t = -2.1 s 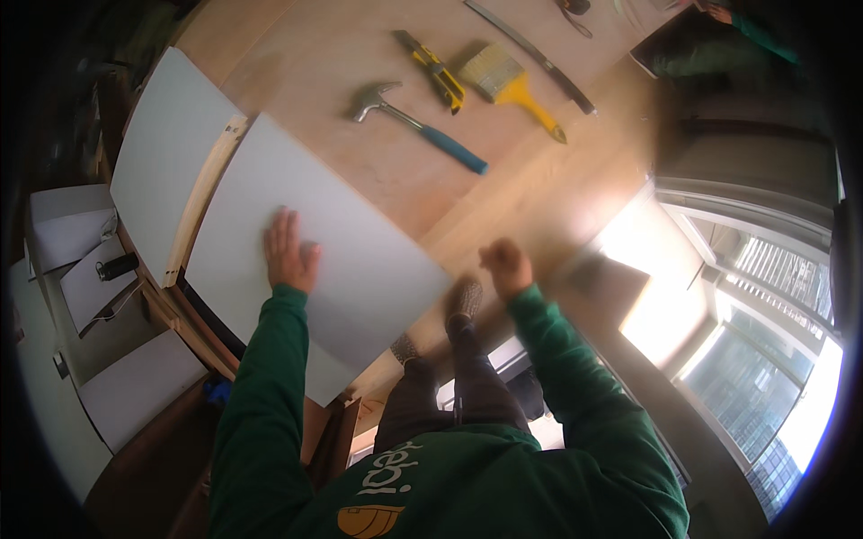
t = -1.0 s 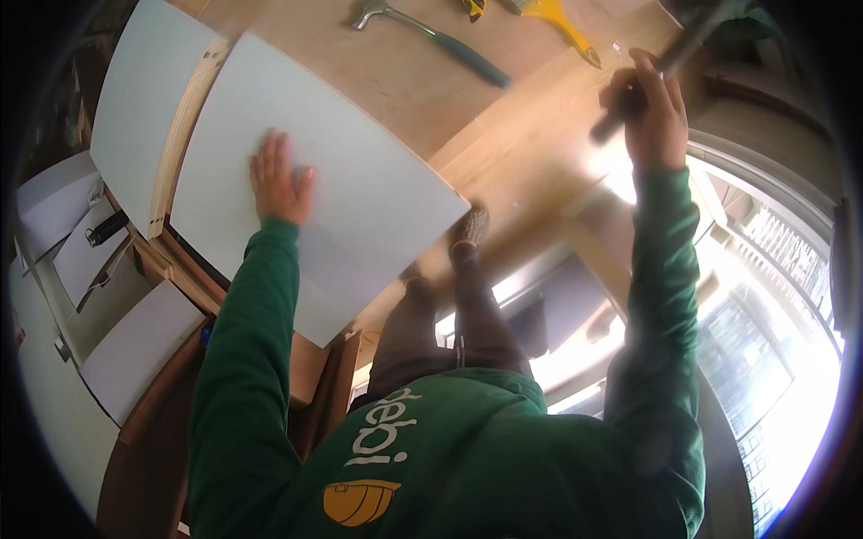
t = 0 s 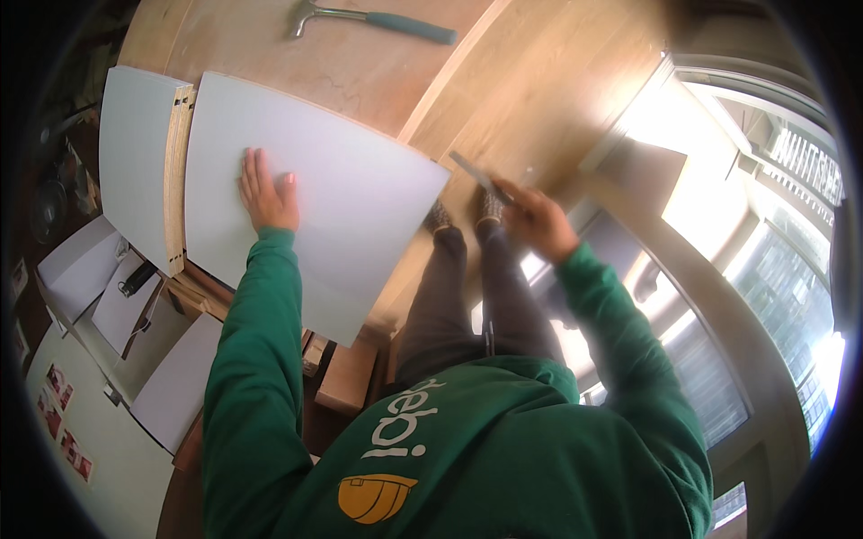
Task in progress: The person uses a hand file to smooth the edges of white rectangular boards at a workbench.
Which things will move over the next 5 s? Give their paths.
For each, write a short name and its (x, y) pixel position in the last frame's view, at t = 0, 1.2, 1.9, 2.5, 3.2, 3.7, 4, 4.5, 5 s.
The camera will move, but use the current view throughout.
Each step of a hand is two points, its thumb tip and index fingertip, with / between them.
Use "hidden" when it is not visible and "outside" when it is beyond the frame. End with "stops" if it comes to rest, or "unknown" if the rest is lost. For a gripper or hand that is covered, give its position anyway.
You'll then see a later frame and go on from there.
metal hand file with black handle: (510, 202) (489, 193) (468, 190) (465, 193) (516, 226) (404, 317) (315, 374) (312, 381) (319, 389)
right hand: (509, 213)/(501, 185) (490, 201)/(477, 177) (454, 164)/(463, 171) (456, 163)/(473, 173) (513, 193)/(519, 188) (440, 244)/(438, 258) (343, 333)/(355, 336) (334, 347)/(345, 348) (340, 372)/(339, 365)

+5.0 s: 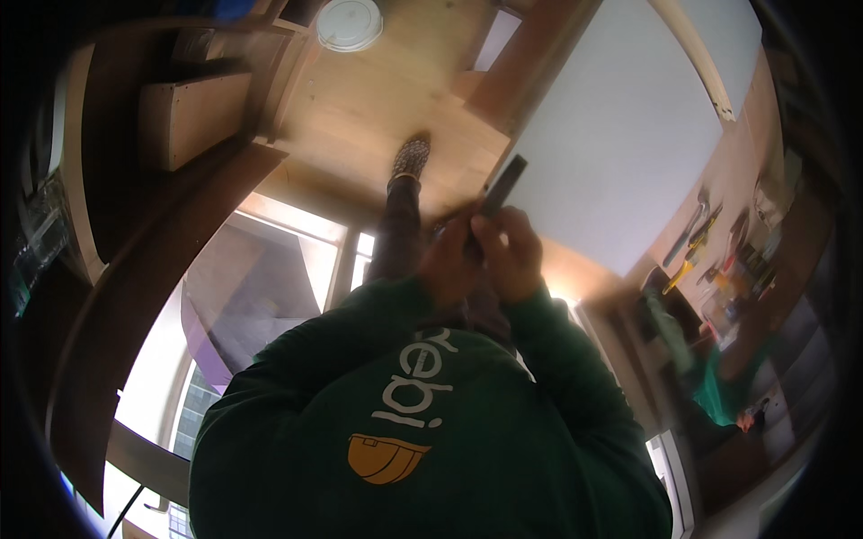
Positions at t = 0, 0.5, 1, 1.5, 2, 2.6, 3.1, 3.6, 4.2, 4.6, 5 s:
metal hand file with black handle: (481, 220) (418, 208) (438, 232) (440, 225) (449, 242) (449, 241) (446, 244) (447, 240) (455, 225) (453, 221) (438, 213)
left hand: (485, 242)/(478, 205) (425, 203)/(426, 201) (445, 229)/(446, 222) (447, 213)/(443, 190) (460, 225)/(452, 198) (460, 223)/(454, 196) (455, 227)/(449, 202) (456, 223)/(453, 198) (466, 211)/(463, 186) (464, 206)/(465, 184) (454, 190)/(456, 200)
right hand: (478, 225)/(487, 220) (582, 103)/(609, 85) (579, 105)/(605, 85) (578, 102)/(605, 83) (582, 106)/(609, 88) stops

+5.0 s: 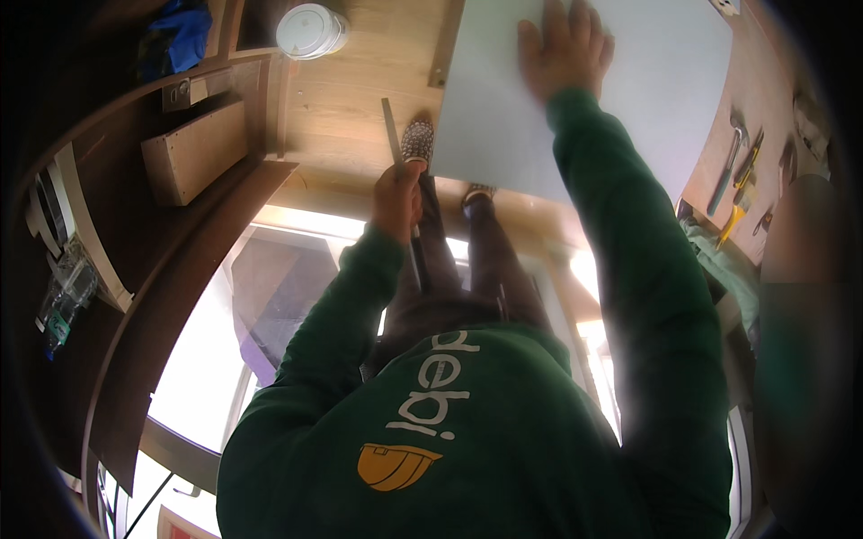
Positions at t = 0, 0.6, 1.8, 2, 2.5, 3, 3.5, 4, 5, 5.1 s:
metal hand file with black handle: (405, 191) (410, 188) (364, 187) (361, 186) (436, 235) (688, 306) (596, 293) (607, 267) (597, 271) (597, 273)
left hand: (416, 164)/(423, 173) (429, 166)/(424, 185) (376, 162)/(380, 168) (371, 163)/(375, 169) (474, 203)/(471, 207) (671, 310)/(689, 300) (305, 183)/(297, 179) (317, 192)/(307, 187) (333, 185)/(315, 164) (335, 185)/(317, 162)

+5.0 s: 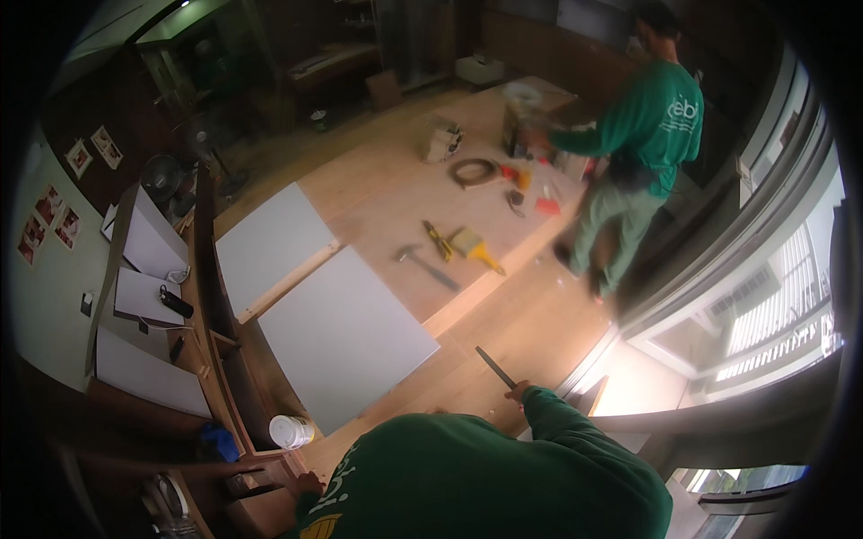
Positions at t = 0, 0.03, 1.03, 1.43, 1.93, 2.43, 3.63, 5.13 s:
metal hand file with black handle: (514, 385) (515, 387) (498, 439) (485, 472) (474, 480) (466, 468) (466, 466) (474, 462)
left hand: (329, 483)/(313, 477) (329, 482)/(313, 475) (285, 435)/(276, 433) (283, 438)/(286, 446) (285, 447)/(286, 454) (287, 455)/(288, 459) (287, 456)/(289, 466) (291, 469)/(289, 468)
right hand: (503, 394)/(514, 399) (504, 394)/(515, 398) (483, 439)/(493, 445) (473, 476)/(485, 481) (459, 483)/(472, 489) (450, 472)/(464, 475) (451, 472)/(466, 475) (457, 471)/(471, 471)

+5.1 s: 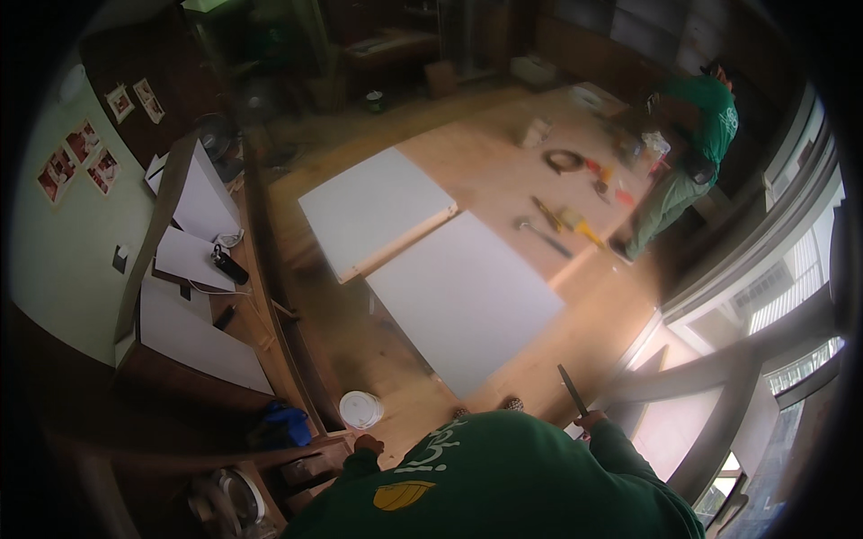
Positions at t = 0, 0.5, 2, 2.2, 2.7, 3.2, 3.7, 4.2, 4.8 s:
metal hand file with black handle: (584, 412) (580, 418) (585, 417) (585, 416) (583, 418) (583, 419) (582, 419) (573, 412) (593, 376)
left hand: (382, 447)/(377, 446) (383, 446)/(380, 447) (384, 446)/(380, 447) (382, 450)/(380, 447) (385, 450)/(384, 448) (385, 445)/(383, 443) (384, 443)/(380, 443) (381, 438)/(380, 439) (419, 332)/(412, 347)
right hand: (570, 422)/(579, 423) (568, 425)/(576, 429) (572, 423)/(580, 428) (573, 422)/(580, 427) (571, 425)/(579, 429) (570, 425)/(578, 430) (569, 425)/(578, 431) (571, 414)/(568, 423) (584, 372)/(582, 376)

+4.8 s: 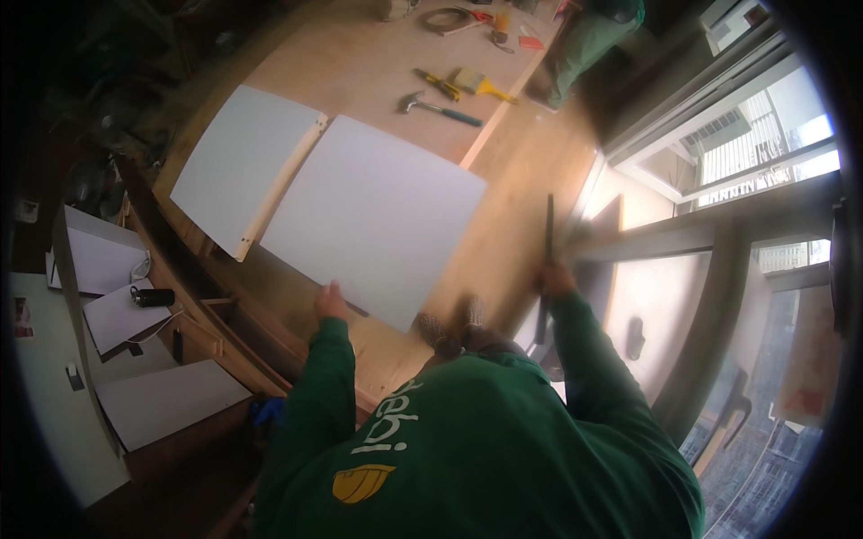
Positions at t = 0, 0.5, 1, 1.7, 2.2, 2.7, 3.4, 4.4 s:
metal hand file with black handle: (547, 267) (522, 235) (514, 204) (511, 196) (511, 199) (513, 198) (499, 191) (502, 193)
left hand: (336, 279)/(338, 295) (387, 191)/(366, 178) (386, 192)/(367, 178) unknown
right hand: (536, 265)/(535, 269) (517, 233)/(514, 229) (514, 207)/(509, 198) (514, 201)/(507, 193) (515, 201)/(507, 195) (516, 199)/(507, 194) (501, 191)/(492, 187) (504, 193)/(494, 193)

